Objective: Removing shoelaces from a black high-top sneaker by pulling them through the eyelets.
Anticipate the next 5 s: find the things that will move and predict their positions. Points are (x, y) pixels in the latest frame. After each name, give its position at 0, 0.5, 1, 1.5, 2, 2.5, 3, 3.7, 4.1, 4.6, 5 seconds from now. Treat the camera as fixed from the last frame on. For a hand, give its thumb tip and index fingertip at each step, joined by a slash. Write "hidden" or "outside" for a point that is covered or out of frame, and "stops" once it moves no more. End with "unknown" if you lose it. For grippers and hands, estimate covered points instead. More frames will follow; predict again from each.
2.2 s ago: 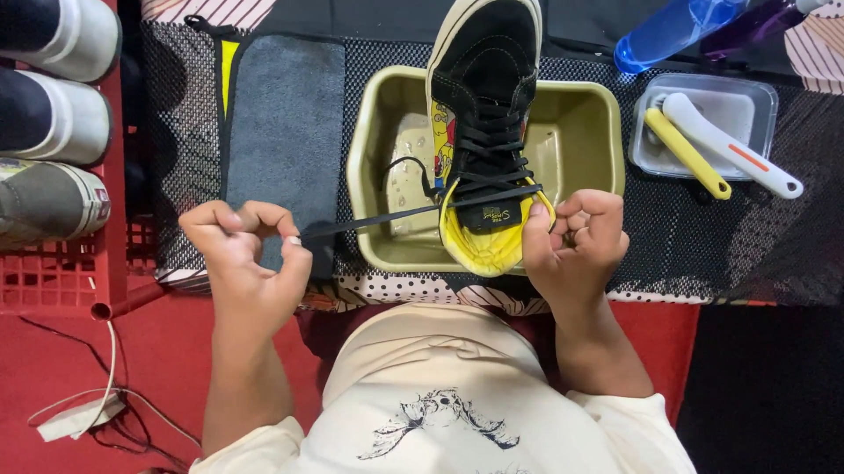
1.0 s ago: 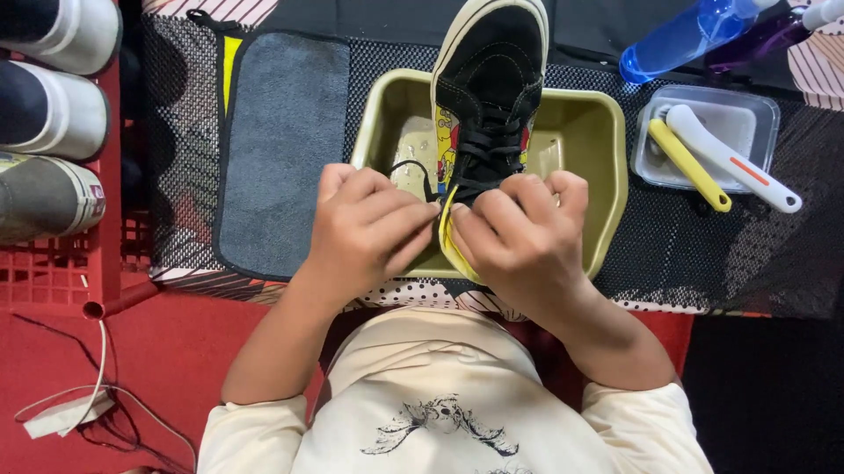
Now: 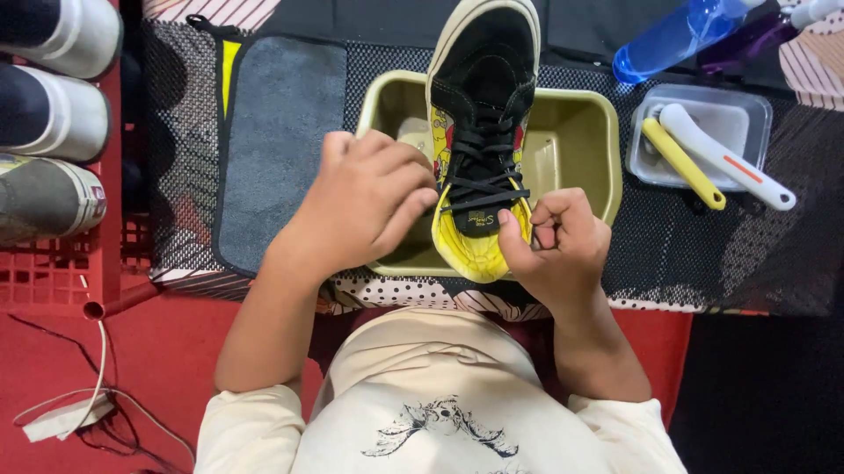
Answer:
left hand: (427, 191)/(423, 190) (422, 192)/(408, 211) (325, 199)/(320, 232) (238, 222)/(279, 192) (203, 139)/(106, 119) (330, 249)/(292, 237) (452, 249)/(450, 259) (235, 284)/(173, 259) (383, 277)/(378, 265) (510, 220)/(505, 220) (515, 215)/(508, 213)
right hand: (507, 212)/(538, 227) (513, 212)/(540, 227) (517, 211)/(543, 227) (515, 212)/(541, 225) (515, 213)/(540, 226) (512, 212)/(542, 217) (514, 217)/(541, 212) (515, 221)/(541, 214) (516, 219)/(538, 212) (536, 218)/(545, 215) (533, 225)/(543, 215)

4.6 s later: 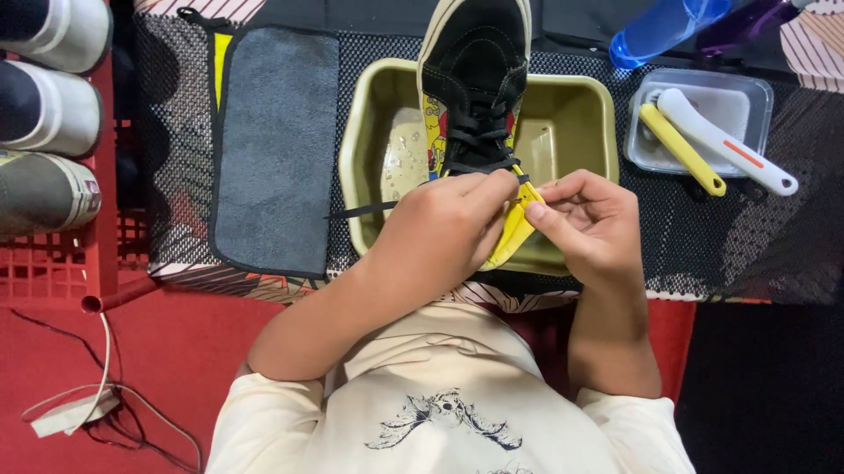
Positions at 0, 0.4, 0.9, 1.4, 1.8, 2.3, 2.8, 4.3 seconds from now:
left hand: (503, 208)/(497, 208) (508, 203)/(501, 200) (508, 208)/(518, 191) (509, 206)/(523, 170) (514, 203)/(522, 170) (514, 197)/(536, 166) (492, 240)/(439, 196) (449, 215)/(444, 213)
right hand: (531, 207)/(540, 203) (528, 214)/(539, 204) (525, 219)/(540, 208) (520, 219)/(539, 209) (520, 217)/(537, 208) (537, 193)/(535, 198) (552, 195)/(544, 201) (537, 199)/(536, 190)

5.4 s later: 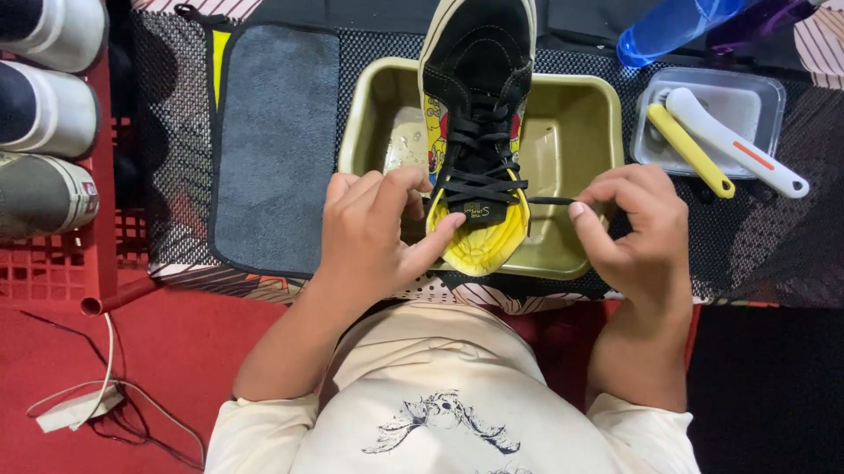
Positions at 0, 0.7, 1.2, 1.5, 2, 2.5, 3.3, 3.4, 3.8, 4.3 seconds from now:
black high-top sneaker with yellow lining: (477, 128) (496, 125) stops
black shoelace: (483, 165) (493, 162) stops
left hand: (457, 214)/(424, 190) (441, 201)/(446, 191) (457, 207)/(451, 184) (456, 209)/(445, 189) (440, 204)/(449, 192) (453, 213)/(478, 177) (453, 191)/(477, 166) (452, 186)/(467, 159) (452, 193)/(466, 175) (438, 193)/(434, 188)
right hand: (579, 203)/(583, 210) (530, 206)/(543, 226) (518, 225)/(548, 240) (504, 204)/(499, 204) (502, 224)/(493, 225) (503, 221)/(493, 216) (503, 216)/(501, 226) (502, 214)/(500, 224) (500, 217)/(500, 225) (571, 200)/(540, 199)

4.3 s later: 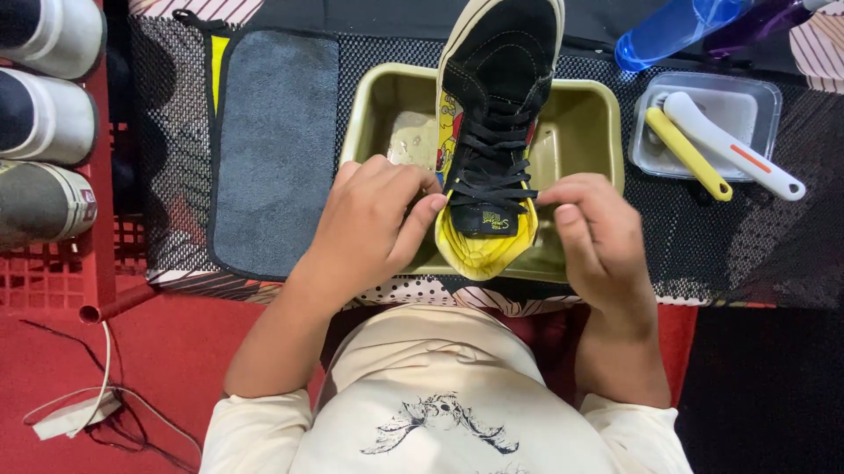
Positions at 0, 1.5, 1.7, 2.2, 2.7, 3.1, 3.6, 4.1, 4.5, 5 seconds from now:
left hand: (438, 199)/(434, 194) (328, 230)/(336, 248) (416, 254)/(409, 269) (466, 271)/(481, 253) (447, 237)/(425, 217) (439, 230)/(431, 223) (438, 232)/(433, 222) (440, 233)/(432, 221) (444, 234)/(431, 219) (451, 238)/(434, 218)
right hand: (570, 205)/(540, 204) (669, 263)/(644, 271) (617, 287)/(597, 281) (523, 255)/(524, 244) (490, 225)/(475, 235) (471, 213)/(459, 221) (479, 219)/(467, 237) (471, 208)/(466, 229) (464, 202)/(461, 228) (457, 206)/(466, 238)

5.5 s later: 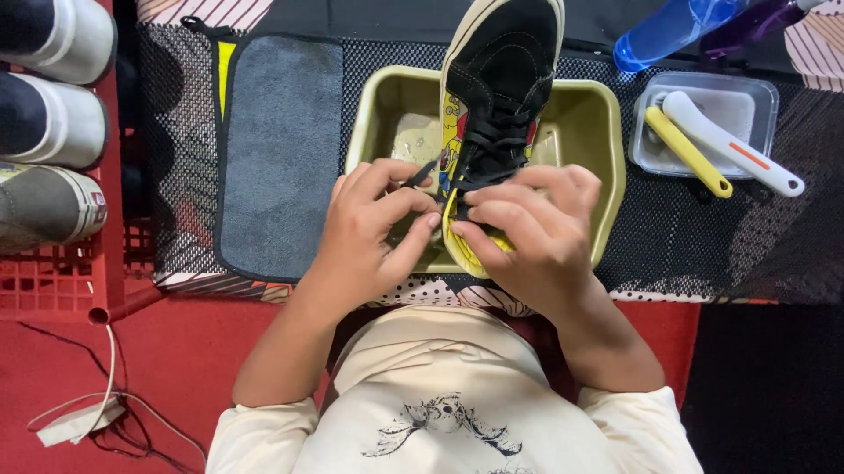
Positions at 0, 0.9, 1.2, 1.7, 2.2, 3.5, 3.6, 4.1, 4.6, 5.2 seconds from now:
left hand: (433, 214)/(431, 219) (434, 222)/(432, 218) (437, 223)/(433, 221) (434, 218)/(441, 218) (433, 211)/(438, 218) (463, 250)/(420, 246) (482, 223)/(430, 241) (445, 226)/(419, 246) (450, 191)/(439, 198) (393, 198)/(387, 203)
right hand: (460, 208)/(472, 218) (470, 232)/(479, 234) (473, 218)/(476, 226) (467, 207)/(473, 219) (446, 242)/(473, 235) (512, 219)/(531, 221) (519, 219)/(533, 224) (536, 221)/(550, 228) (532, 221)/(545, 228) (530, 219)/(543, 226)

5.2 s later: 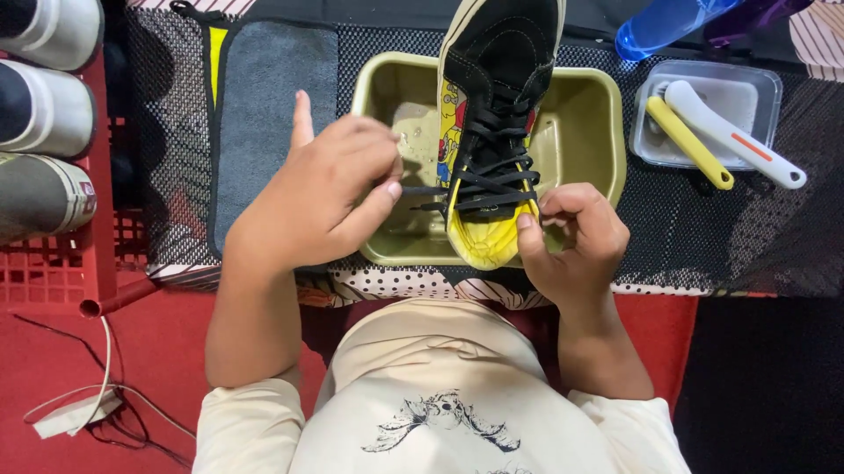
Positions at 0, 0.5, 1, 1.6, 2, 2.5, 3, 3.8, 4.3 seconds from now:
left hand: (392, 188)/(386, 193) (347, 229)/(339, 256) (509, 234)/(512, 232) (526, 212)/(527, 202) (521, 201)/(504, 208) (518, 198)/(507, 205) (513, 199)/(508, 209) (500, 207)/(505, 212) (497, 211)/(510, 210)
right hand: (531, 210)/(544, 217) (531, 211)/(545, 214) (536, 218)/(542, 209) (538, 215)/(539, 213) (539, 215)/(539, 211) (536, 215)/(536, 211) (533, 213)/(542, 217) (526, 218)/(540, 226) (525, 226)/(533, 231)

